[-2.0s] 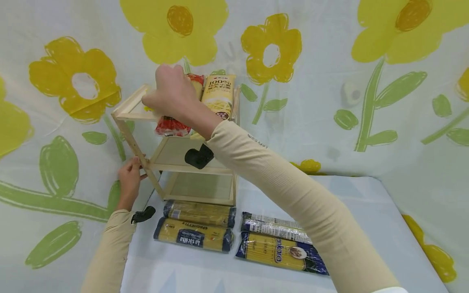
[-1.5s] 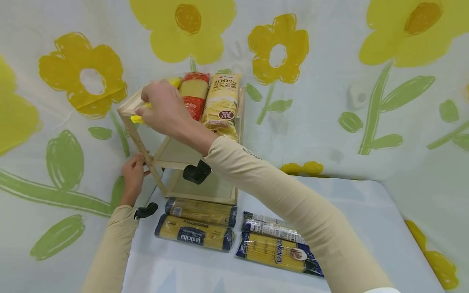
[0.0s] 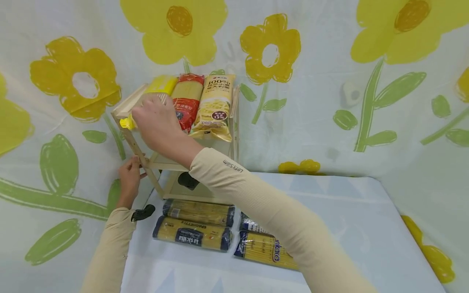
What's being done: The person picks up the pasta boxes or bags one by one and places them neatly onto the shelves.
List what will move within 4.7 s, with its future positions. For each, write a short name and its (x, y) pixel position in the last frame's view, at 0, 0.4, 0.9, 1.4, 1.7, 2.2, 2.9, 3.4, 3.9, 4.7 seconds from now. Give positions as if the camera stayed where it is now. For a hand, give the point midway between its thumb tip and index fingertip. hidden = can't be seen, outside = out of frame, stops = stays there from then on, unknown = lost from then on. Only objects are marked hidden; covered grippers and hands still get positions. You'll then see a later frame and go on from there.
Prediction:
spaghetti pack with white printed label: (251, 225) (251, 225) (251, 225) (251, 225) (251, 225) (251, 225) (251, 225) (251, 225) (251, 225) (281, 226)
right hand: (141, 121) (149, 123) (176, 125) (228, 163) (251, 179) (274, 193) (290, 211) (299, 226) (305, 229) (303, 233)

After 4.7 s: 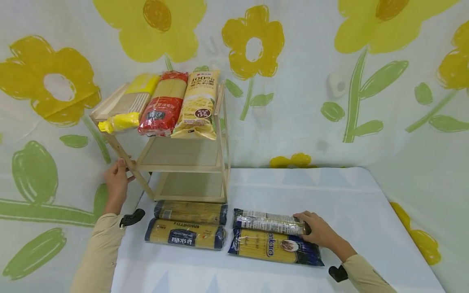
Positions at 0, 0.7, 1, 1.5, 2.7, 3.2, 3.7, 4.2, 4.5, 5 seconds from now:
spaghetti pack with white printed label: (271, 222) (270, 221) (270, 221) (269, 222) (240, 199) (220, 181) (209, 170) (206, 160) stops
right hand: (295, 227) (291, 223) (291, 224) (290, 224) (265, 211) (238, 194) (210, 192) (200, 167) (193, 182) (192, 181)

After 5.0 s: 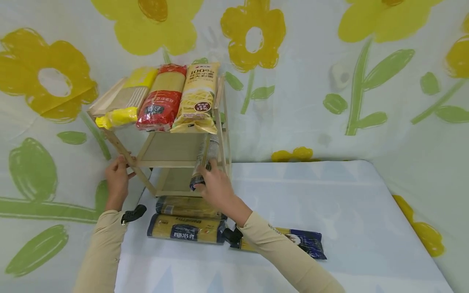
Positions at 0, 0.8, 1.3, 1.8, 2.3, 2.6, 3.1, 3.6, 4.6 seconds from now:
blue and yellow Ankara spaghetti pack: (284, 239) (284, 239) (284, 239) (284, 239) (284, 239) (284, 239) (284, 239) (275, 243) (267, 250)
right hand: (193, 177) (218, 180) (234, 199) (250, 215) (264, 225) (277, 232) (299, 245) (300, 248) (290, 262)

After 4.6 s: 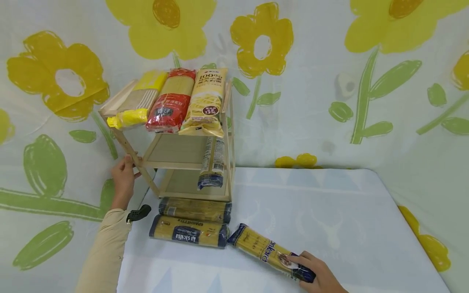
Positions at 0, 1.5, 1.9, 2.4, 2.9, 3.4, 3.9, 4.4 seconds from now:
blue and yellow Ankara spaghetti pack: (271, 253) (203, 205) (194, 171) (194, 152) (195, 146) (190, 153) stops
right hand: (291, 269) (230, 228) (209, 189) (193, 161) (190, 149) (179, 175) (176, 175) (180, 175)

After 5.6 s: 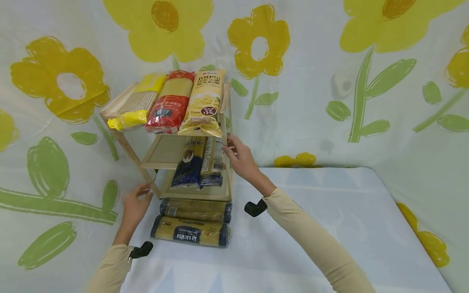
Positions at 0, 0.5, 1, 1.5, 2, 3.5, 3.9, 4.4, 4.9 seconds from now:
La Sicilia spaghetti pack with navy logo: (190, 232) (190, 232) (191, 233) (192, 238) (191, 238) (123, 227) (122, 203) (138, 172) (149, 150)
left hand: (148, 189) (174, 230) (165, 231) (168, 246) (167, 248) (94, 248) (95, 226) (115, 190) (133, 164)

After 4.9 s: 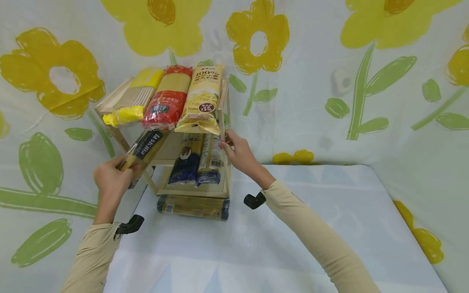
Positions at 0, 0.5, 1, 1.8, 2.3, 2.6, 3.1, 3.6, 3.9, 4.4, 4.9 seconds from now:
La Sicilia spaghetti pack with navy logo: (145, 147) (157, 143) (160, 150) stops
dark-ended spaghetti pack with barcode: (193, 207) (193, 207) (193, 207) (193, 207) (193, 207) (193, 207) (195, 207) (195, 208) (195, 210) (194, 217) (189, 230)
left hand: (130, 161) (147, 156) (147, 165) (136, 183) (152, 199) (166, 202) (172, 205) (170, 212) (172, 216) (173, 228) (168, 244)

